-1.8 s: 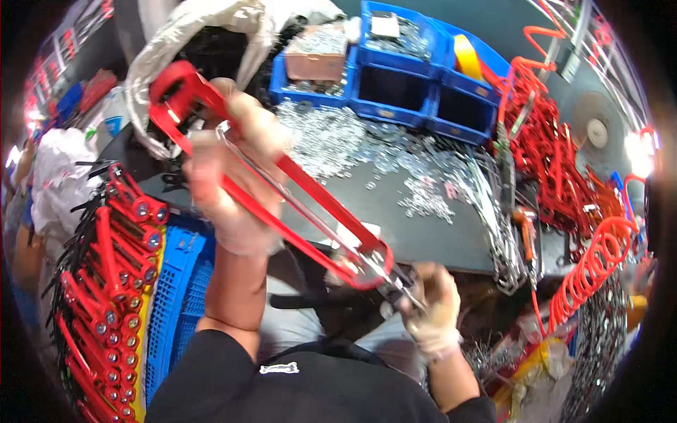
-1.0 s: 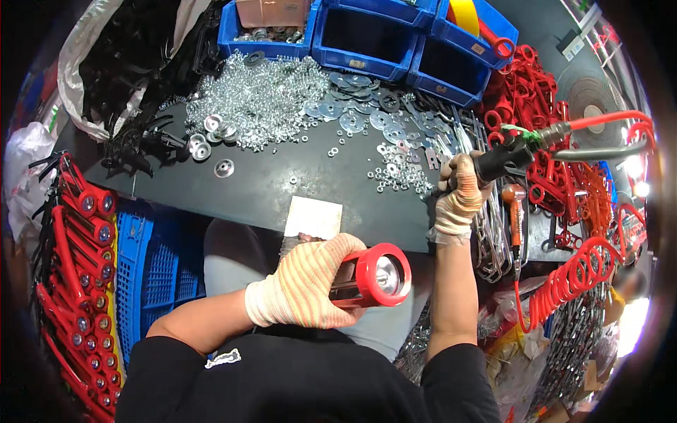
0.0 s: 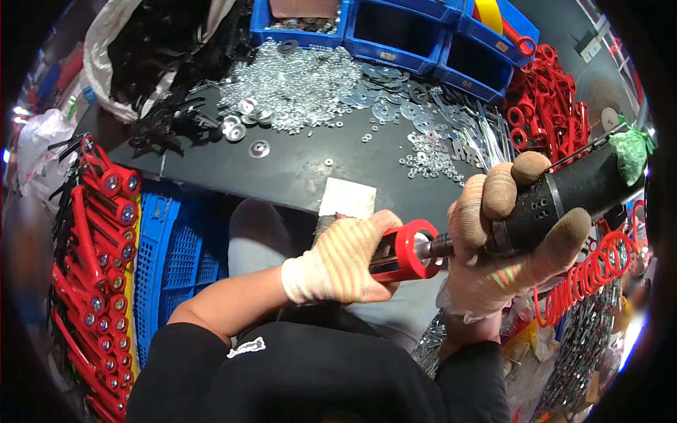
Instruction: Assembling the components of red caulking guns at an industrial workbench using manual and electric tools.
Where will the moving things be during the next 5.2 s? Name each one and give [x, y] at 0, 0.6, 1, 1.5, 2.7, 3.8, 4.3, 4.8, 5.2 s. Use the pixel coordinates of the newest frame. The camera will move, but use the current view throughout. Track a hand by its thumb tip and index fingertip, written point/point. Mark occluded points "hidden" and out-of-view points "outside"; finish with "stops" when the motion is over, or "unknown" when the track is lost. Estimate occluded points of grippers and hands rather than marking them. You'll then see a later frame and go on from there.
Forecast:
assembled red caulking gun: [400, 254] [81, 247] hidden hidden hidden hidden hidden hidden hidden
black straight pneumatic screwdriver: [555, 201] [517, 142] [515, 135] [518, 145] stops
black caulking gun trigger handle: hidden hidden hidden [108, 103] [323, 114] [342, 118] [344, 128] [348, 135] [345, 108]
flat metal release plate: hidden hidden hidden hidden hidden hidden [370, 150] [368, 140] [366, 125]
left hand: [393, 279]/[399, 233] [83, 245]/[86, 223] [125, 160]/[133, 134] [77, 94]/[101, 81] [333, 111]/[335, 103] [356, 137]/[352, 120] [359, 144]/[364, 135] [372, 171]/[362, 134] [380, 142]/[364, 115]
right hand: [594, 238]/[526, 147] [512, 167]/[531, 142] [510, 174]/[531, 154] [451, 105]/[450, 95] [432, 104]/[428, 94] [429, 111]/[428, 118] [385, 156]/[372, 122] [476, 157]/[480, 150] [458, 165]/[454, 141]

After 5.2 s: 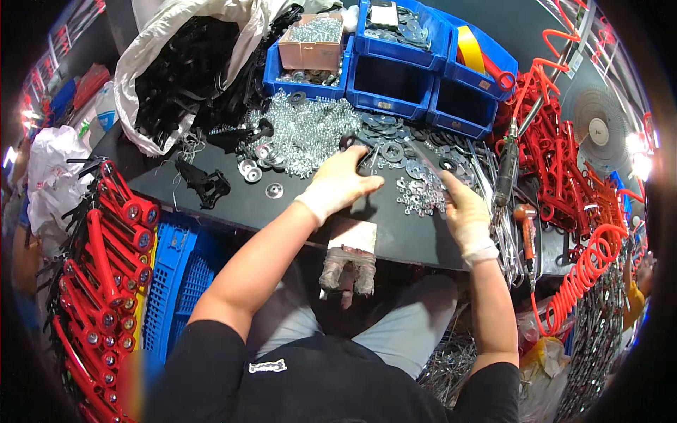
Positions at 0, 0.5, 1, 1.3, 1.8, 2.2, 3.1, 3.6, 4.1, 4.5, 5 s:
black caulking gun trigger handle: [352, 151] [322, 102] [319, 168] [318, 166] [326, 161] [311, 162] [327, 185] [338, 166] [349, 168] [349, 255] [398, 304]
hooked steel plunger rod: [434, 167] [452, 198] [452, 198] [452, 198] [452, 198] [452, 198] [442, 185] [418, 192] [407, 238] [402, 269] hidden
flat metal release plate: [370, 166] [367, 158] [367, 158] [367, 158] [367, 158] [374, 152] [338, 191] [350, 167] hidden hidden hidden
left hand: [383, 180]/[369, 157] [346, 118]/[335, 102] [324, 149]/[323, 144] [325, 155]/[322, 149] [333, 177]/[331, 163] [314, 174]/[312, 166] [349, 213]/[339, 182] [358, 189]/[356, 159] [355, 226]/[352, 176] [352, 290]/[381, 254] [393, 284]/[414, 255]
right hand: [454, 198]/[449, 177] [391, 172]/[389, 162] [356, 164]/[353, 163] [364, 166]/[361, 165] [349, 173]/[338, 164] [371, 161]/[381, 157] [451, 203]/[448, 188] [466, 238]/[454, 213] [444, 276]/[435, 262] [425, 191]/[429, 184] [415, 273]/[421, 262]

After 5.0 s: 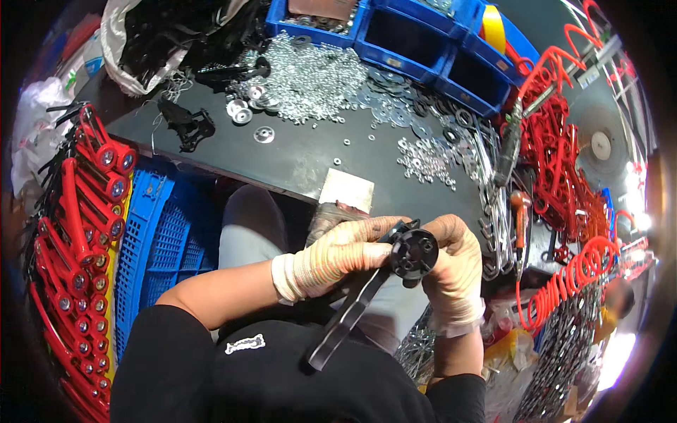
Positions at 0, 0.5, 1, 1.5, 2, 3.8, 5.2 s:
black caulking gun trigger handle: [386, 273] [307, 292] [342, 260] [330, 272] stops
red caulking gun frame: hidden hidden hidden hidden hidden [442, 145] [464, 221]
black plastic ring: [452, 136] [452, 136] [452, 136] [457, 137] [406, 176] hidden hidden
left hand: [396, 252]/[415, 221] [346, 289]/[323, 316] [325, 200]/[329, 187] [334, 115]/[338, 111] [342, 84]/[352, 73] [368, 159]/[384, 119] [325, 134]/[323, 122]
right hand: [417, 241]/[422, 230] [345, 304]/[332, 281] [322, 345]/[311, 332] [453, 140]/[459, 136] [428, 172]/[421, 178] [519, 114]/[518, 125] [514, 224]/[527, 223]

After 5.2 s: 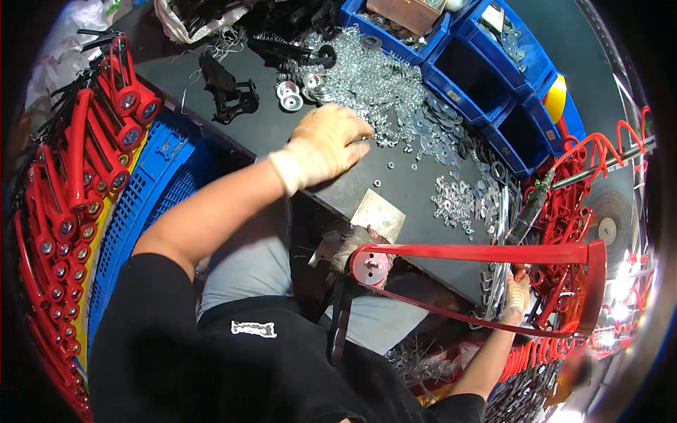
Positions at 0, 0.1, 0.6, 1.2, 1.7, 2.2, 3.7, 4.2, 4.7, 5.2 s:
orange pistol-grip pneumatic driver: [519, 273] [517, 262] [519, 280] [495, 290] [480, 298] [476, 297] [496, 294] [494, 310] [482, 305] [518, 291]
red caulking gun frame: [481, 283] [481, 283] [481, 283] [481, 283] [481, 285] [486, 286] [480, 285] [480, 285] [479, 288] [481, 267]
small silver screw: hidden hidden [417, 169] [421, 197] [382, 257] hidden hidden hidden hidden hidden
small silver screw: hidden hidden hidden hidden hidden hidden [430, 193] [414, 229] [384, 264] hidden
left hand: [366, 147]/[366, 134] [363, 140]/[362, 131] [409, 154]/[410, 174] [414, 176]/[421, 191] [365, 280]/[362, 220] [362, 298]/[373, 273] [422, 182]/[428, 186] [379, 226]/[384, 179] [364, 294]/[370, 270] [382, 162]/[390, 144]
right hand: [507, 274]/[519, 276] [509, 259]/[511, 264] [505, 296]/[477, 264] [481, 310]/[454, 271] [471, 310]/[459, 293] [446, 323]/[450, 285] [466, 306]/[459, 262] [452, 326]/[456, 296] [531, 330]/[523, 304] [565, 324]/[556, 294]

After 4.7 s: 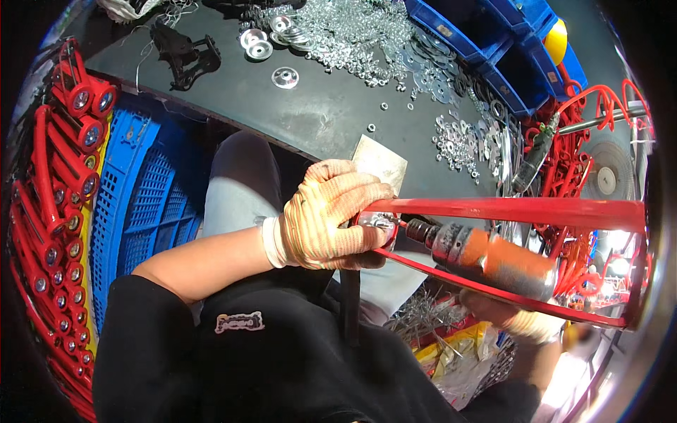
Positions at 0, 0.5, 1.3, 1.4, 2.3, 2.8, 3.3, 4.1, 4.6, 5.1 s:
orange pistol-grip pneumatic driver: [495, 261] [531, 247] [510, 259] [509, 264] [522, 225] [523, 223] [535, 231] stops
black caulking gun trigger handle: [350, 283] [350, 283] [350, 283] [350, 283] [347, 289] [261, 309] [360, 242] [349, 242] [361, 244] [340, 365]
red caulking gun frame: [502, 252] [513, 233] [513, 233] [513, 233] [510, 224] hidden [337, 43] [342, 70] [334, 71] [484, 262]
hooked steel plunger rod: hidden hidden hidden hidden hidden [358, 287] [366, 95] [350, 108] [353, 123] hidden
round perforated metal plate: [379, 227] [379, 227] [379, 227] [379, 227] [322, 223] [243, 216] [396, 186] [376, 180] [386, 189] hidden
shiny metal plunger disc: hidden hidden hidden hidden hidden hidden hidden [279, 55] [304, 15] [445, 176]
small silver screw: hidden hidden [450, 135] [452, 135] [393, 226] hidden hidden hidden hidden hidden
left hand: [374, 260]/[378, 234] [381, 106]/[388, 85] [441, 109]/[445, 132] [429, 112]/[437, 122] [388, 245]/[402, 191] [237, 258]/[272, 79] [276, 57]/[276, 52] [284, 64]/[287, 54] [299, 1]/outside [428, 325]/[471, 209]
right hand: [547, 292]/[537, 262] [580, 289]/[570, 254] [487, 257]/[469, 229] [476, 264]/[463, 234] [531, 283]/[527, 239] [500, 250]/[498, 231] [420, 274]/[413, 259] [406, 264]/[394, 259] [417, 271]/[403, 263] [510, 177]/[550, 183]

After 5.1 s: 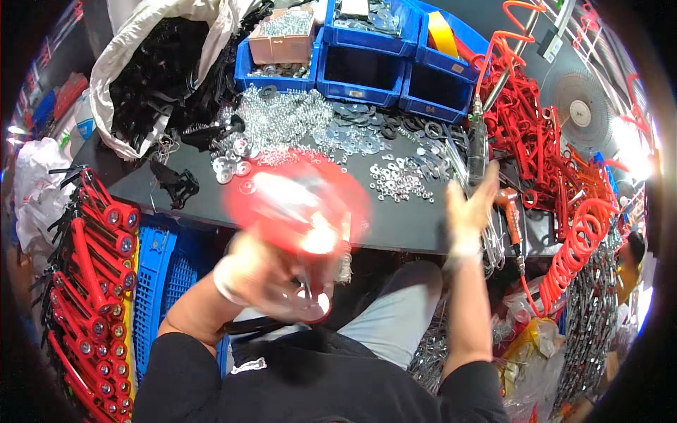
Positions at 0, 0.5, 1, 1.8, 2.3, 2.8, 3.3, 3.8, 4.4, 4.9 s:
black straight pneumatic screwdriver: [477, 151] [489, 162] [477, 183] [504, 158] [498, 165] stops
black caulking gun trigger handle: [175, 184] [175, 184] [175, 184] [175, 184] [182, 185] [228, 164] [300, 168] [311, 161] [310, 156] [325, 165]
red caulking gun frame: [299, 227] [379, 259] [372, 257] [58, 307] hidden hidden hidden hidden hidden hidden
flat metal release plate: hidden hidden hidden hidden hidden hidden hidden hidden [423, 159] [344, 193]
shiny metal plunger disc: [291, 201] [398, 264] [395, 252] [74, 315] hidden hidden hidden hidden hidden hidden
left hand: [327, 293]/[338, 214] [376, 288]/[380, 247] [368, 285]/[371, 241] [65, 312]/[66, 291] [170, 201]/[182, 188] [214, 159]/[223, 148] [302, 167]/[311, 159] [322, 184]/[318, 169] [318, 171]/[318, 163] [329, 180]/[333, 171]
right hand: [457, 181]/[495, 162] [457, 163]/[466, 164] [513, 197]/[459, 156] [503, 182]/[519, 162] [442, 155]/[441, 144] [315, 164]/[313, 157] [365, 137]/[364, 133] [336, 176]/[333, 180] [423, 151]/[421, 158] [360, 194]/[367, 200]

